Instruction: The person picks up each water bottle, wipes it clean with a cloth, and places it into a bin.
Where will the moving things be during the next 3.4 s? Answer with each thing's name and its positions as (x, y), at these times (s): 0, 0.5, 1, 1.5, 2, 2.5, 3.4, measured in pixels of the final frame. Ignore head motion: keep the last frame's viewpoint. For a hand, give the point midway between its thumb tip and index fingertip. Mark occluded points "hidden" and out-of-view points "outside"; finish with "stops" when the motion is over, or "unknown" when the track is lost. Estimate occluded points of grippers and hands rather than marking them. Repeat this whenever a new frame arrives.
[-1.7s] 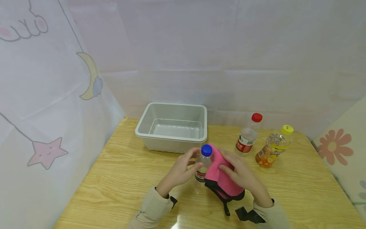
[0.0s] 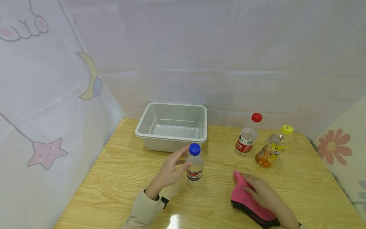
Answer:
blue-capped Pepsi bottle: (194, 167) (188, 165) (185, 164) (184, 163) (180, 154) (171, 132) (158, 108)
pink cloth with black trim: (252, 202) (244, 204) (239, 206) stops
left hand: (196, 155) (188, 154) (184, 153) (185, 152) (178, 141) (165, 118) (151, 92)
right hand: (245, 182) (234, 190) (228, 174) (217, 141) (207, 136) stops

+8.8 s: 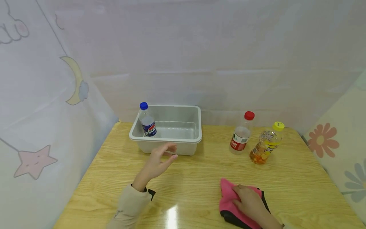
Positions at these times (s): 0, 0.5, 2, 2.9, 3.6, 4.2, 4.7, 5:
pink cloth with black trim: (241, 205) (246, 204) (260, 199) (261, 200) (262, 199) (262, 198) (262, 198) (259, 194)
red-capped water bottle: (241, 135) (241, 135) (242, 134) (241, 135) (236, 141) (231, 151) (221, 159) (216, 163)
left hand: (181, 152) (203, 146) (249, 125) (247, 124) (243, 131) (237, 141) (225, 149) (220, 154)
right hand: (236, 198) (246, 194) (266, 188) (267, 190) (268, 187) (269, 186) (269, 185) (266, 182)

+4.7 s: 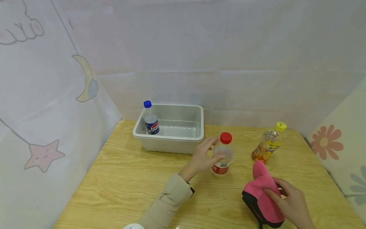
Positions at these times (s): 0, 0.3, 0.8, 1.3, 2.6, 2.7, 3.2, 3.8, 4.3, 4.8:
pink cloth with black trim: (262, 197) (260, 193) (252, 188) (244, 172) (231, 176) (231, 178) (229, 185) (232, 184) (237, 173) (234, 167)
red-capped water bottle: (222, 157) (217, 161) (212, 165) stops
left hand: (227, 148) (221, 153) (216, 158) stops
right hand: (269, 185) (267, 182) (260, 178) (251, 164) (231, 161) (231, 163) (228, 168) (231, 167) (238, 158) (236, 153)

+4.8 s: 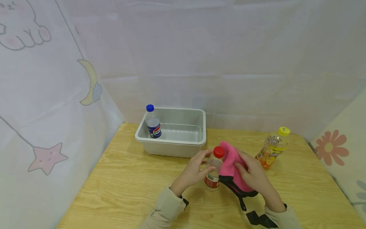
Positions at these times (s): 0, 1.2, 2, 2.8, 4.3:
pink cloth with black trim: (237, 172) (234, 186) (234, 191) (239, 179) (236, 177)
right hand: (238, 157) (232, 169) (231, 173) (239, 164) (234, 160)

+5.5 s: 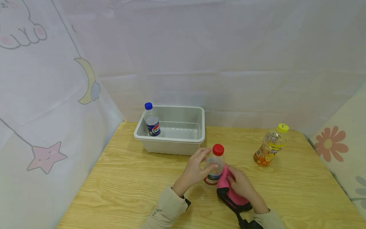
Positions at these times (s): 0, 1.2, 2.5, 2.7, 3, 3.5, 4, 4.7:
pink cloth with black trim: (232, 190) (235, 163) (232, 180) (231, 183) (230, 187) (231, 189) (235, 181) (236, 166)
right hand: (229, 170) (237, 152) (231, 162) (230, 165) (228, 168) (229, 171) (236, 166) (240, 155)

